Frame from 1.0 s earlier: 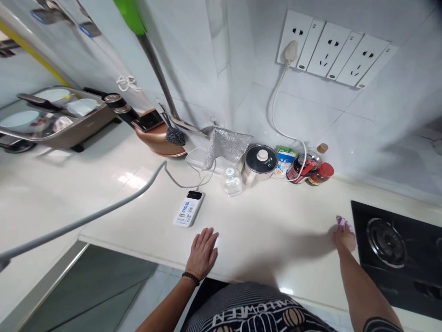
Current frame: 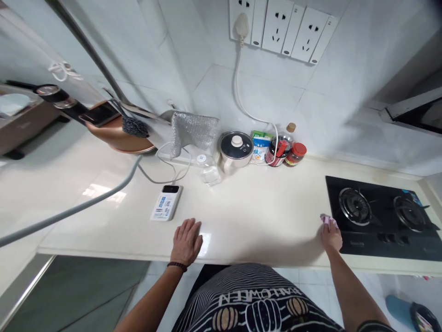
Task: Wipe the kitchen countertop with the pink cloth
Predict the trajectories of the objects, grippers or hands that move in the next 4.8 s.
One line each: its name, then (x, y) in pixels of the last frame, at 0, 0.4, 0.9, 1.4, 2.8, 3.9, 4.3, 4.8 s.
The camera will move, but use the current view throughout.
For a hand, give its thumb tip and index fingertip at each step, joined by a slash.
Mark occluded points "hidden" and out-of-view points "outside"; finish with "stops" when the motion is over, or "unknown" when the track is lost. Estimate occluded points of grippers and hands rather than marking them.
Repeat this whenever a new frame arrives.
pink cloth: (328, 221) (271, 230) (332, 239) (262, 243) (326, 207) (273, 191) (298, 183) (234, 188)
right hand: (327, 223)/(331, 219) (269, 236)/(266, 226) (330, 242)/(333, 235) (258, 253)/(255, 241) (324, 209)/(328, 206) (272, 195)/(270, 188) (296, 183)/(298, 181) (231, 192)/(230, 185)

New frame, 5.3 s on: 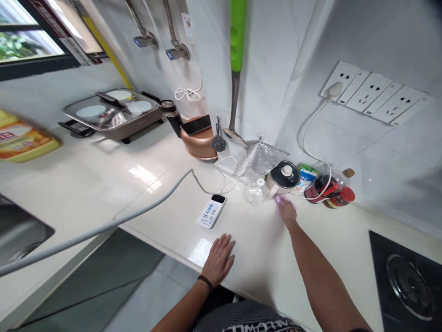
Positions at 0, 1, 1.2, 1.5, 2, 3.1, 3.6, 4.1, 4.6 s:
pink cloth: (280, 199) (337, 263) (305, 258) (255, 250) (345, 303) (360, 314) (273, 250) (308, 273) (308, 272)
clear plastic bottle: (256, 191) (256, 191) (256, 191) (256, 191) (256, 191) (256, 191) (256, 191) (258, 194) (254, 264)
left hand: (230, 254)/(235, 242) (232, 255)/(237, 242) (232, 255)/(237, 242) (232, 255)/(236, 243) (233, 257)/(238, 244) (233, 253)/(236, 241) (241, 234)/(236, 216) (262, 207)/(255, 189) (262, 253)/(255, 258)
right hand: (280, 203)/(282, 197) (335, 264)/(338, 259) unknown

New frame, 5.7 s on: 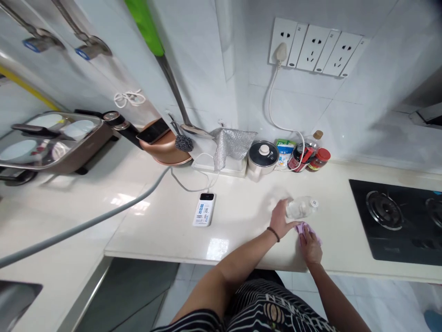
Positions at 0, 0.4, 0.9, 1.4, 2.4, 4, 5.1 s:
pink cloth: (305, 231) (261, 241) (249, 189) (252, 223) (256, 221) (200, 186) (156, 199)
white power bank: (204, 209) (204, 209) (205, 209) (207, 210) (154, 223) (88, 225) (88, 225)
left hand: (296, 223)/(288, 201) (209, 229)/(197, 219) (211, 216)/(195, 204) (210, 213)/(200, 202) (163, 225)/(143, 220) (121, 242)/(127, 228) (156, 209)/(158, 198)
right hand: (303, 234)/(304, 225) (260, 249)/(254, 240) (244, 195)/(244, 189) (249, 229)/(246, 220) (254, 226)/(251, 218) (191, 189)/(197, 182) (289, 212)/(315, 217)

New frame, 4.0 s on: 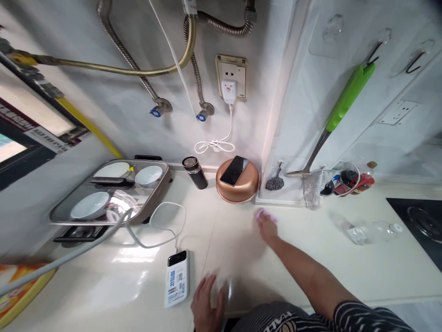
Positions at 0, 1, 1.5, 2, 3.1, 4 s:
pink cloth: (264, 217) (229, 237) (227, 265) (226, 265) (220, 216) (267, 212)
clear plastic bottle: (373, 232) (373, 231) (333, 225) (296, 239) (354, 234) (354, 234)
left hand: (218, 290)/(216, 273) (233, 247)/(228, 235) (240, 269)/(227, 263) (240, 268)/(226, 261) (231, 221)/(223, 214) (272, 220)/(271, 209)
right hand: (258, 222)/(259, 214) (365, 233)/(384, 235) (333, 233)/(338, 218) (306, 248)/(300, 228) unknown

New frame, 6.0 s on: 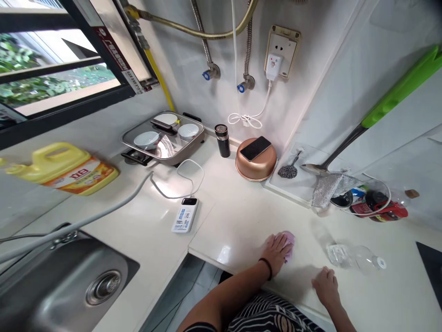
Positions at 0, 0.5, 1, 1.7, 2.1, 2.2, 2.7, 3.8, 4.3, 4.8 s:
pink cloth: (285, 243) (218, 206) (273, 248) (221, 242) (290, 262) (279, 256) (207, 236) (268, 264) (237, 226) (289, 275)
clear plastic bottle: (354, 257) (354, 257) (354, 257) (354, 257) (354, 257) (354, 257) hidden (331, 251) (355, 254) (353, 251)
left hand: (286, 260)/(291, 246) (221, 215)/(220, 204) (273, 267)/(278, 252) (227, 253)/(224, 238) (289, 284)/(294, 269) (277, 272)/(282, 257) (213, 246)/(208, 233) (267, 280)/(271, 262) (242, 238)/(241, 224) (283, 290)/(293, 283)
right hand: (316, 280)/(323, 271) (309, 277)/(318, 270) (309, 278)/(319, 269) (311, 277)/(322, 268) (318, 279)/(323, 269) (325, 278)/(328, 272) unknown

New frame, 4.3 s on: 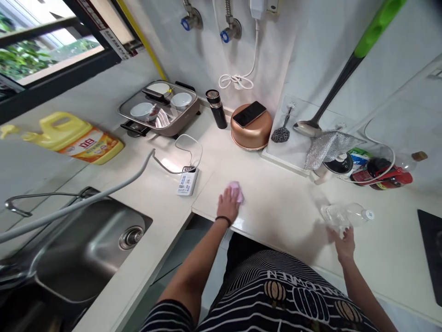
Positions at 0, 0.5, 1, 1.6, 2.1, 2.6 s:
pink cloth: (234, 192) (282, 233) (257, 211) (286, 210) (229, 163) (282, 176)
left hand: (239, 202)/(239, 190) (275, 244)/(285, 239) (254, 222)/(261, 213) (284, 223)/(290, 211) (236, 169)/(230, 161) (285, 185)/(284, 175)
right hand: (330, 227)/(346, 224) (326, 255)/(332, 245) unknown

